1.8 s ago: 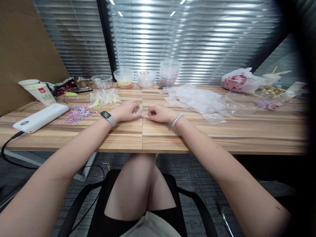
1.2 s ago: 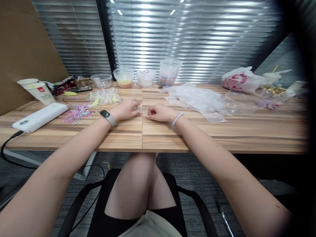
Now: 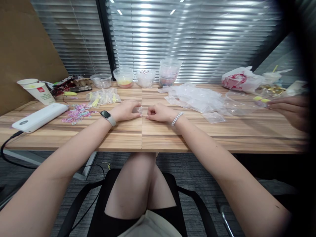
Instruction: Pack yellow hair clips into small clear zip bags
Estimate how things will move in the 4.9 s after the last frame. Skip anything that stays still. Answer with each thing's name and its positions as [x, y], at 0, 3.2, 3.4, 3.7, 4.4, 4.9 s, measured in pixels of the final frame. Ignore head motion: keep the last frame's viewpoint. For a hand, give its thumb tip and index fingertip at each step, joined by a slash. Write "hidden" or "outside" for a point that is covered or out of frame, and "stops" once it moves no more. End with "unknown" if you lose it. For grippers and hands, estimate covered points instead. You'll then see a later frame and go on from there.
small clear zip bag: [139, 110] [138, 108] [138, 102] [140, 102] [141, 103] [139, 102]
yellow hair clip: [262, 100] hidden [186, 71] [161, 87] [154, 95] [144, 97]
left hand: [141, 115]/[143, 105] [141, 113]/[142, 103] [140, 109]/[139, 97] [140, 108]/[139, 94] [142, 107]/[144, 98] [141, 104]/[140, 92]

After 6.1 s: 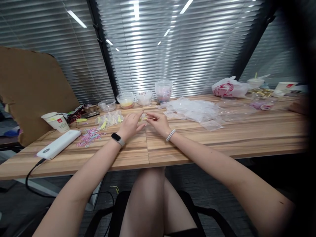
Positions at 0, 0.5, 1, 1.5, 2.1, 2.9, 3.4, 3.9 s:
small clear zip bag: [143, 118] [142, 117] [142, 120] [144, 120] [145, 121] [144, 119] [119, 116] [116, 121]
yellow hair clip: [143, 118] [142, 118] [143, 120] [145, 119] [146, 120] [144, 119] [119, 116] [116, 123]
left hand: [145, 124]/[144, 111] [145, 123]/[142, 110] [145, 124]/[142, 109] [142, 120]/[143, 119] [144, 122]/[142, 125] [142, 121]/[140, 123] [118, 116]/[117, 118] [111, 126]/[108, 125]
right hand: [146, 119]/[146, 114] [147, 118]/[147, 115] [143, 122]/[143, 116] [149, 117]/[146, 114] [150, 116]/[147, 114] [150, 116]/[151, 109] [149, 118]/[150, 111] [150, 119]/[150, 112]

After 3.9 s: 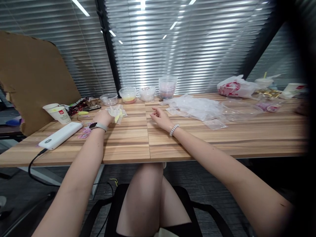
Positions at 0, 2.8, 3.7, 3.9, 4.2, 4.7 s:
yellow hair clip: [118, 117] [122, 112] stops
left hand: [112, 120]/[109, 118] [134, 123]/[130, 121] [136, 121]/[131, 125] [136, 120]/[128, 125] [136, 120]/[128, 125] [136, 122]/[134, 124]
right hand: [152, 115]/[152, 108] [148, 126]/[147, 126] stops

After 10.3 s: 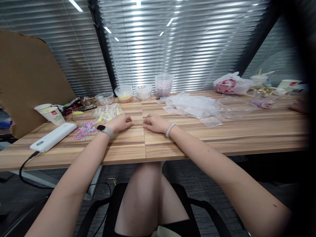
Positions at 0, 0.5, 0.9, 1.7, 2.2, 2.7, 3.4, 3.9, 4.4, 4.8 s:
right hand: [144, 126]/[145, 125] [144, 125]/[145, 124] [144, 126]/[145, 125] [143, 128]/[143, 125] [144, 129]/[142, 124] [147, 125]/[142, 124] [144, 129]/[143, 125] [144, 128]/[147, 126] [144, 128]/[151, 127] [144, 127]/[146, 125]

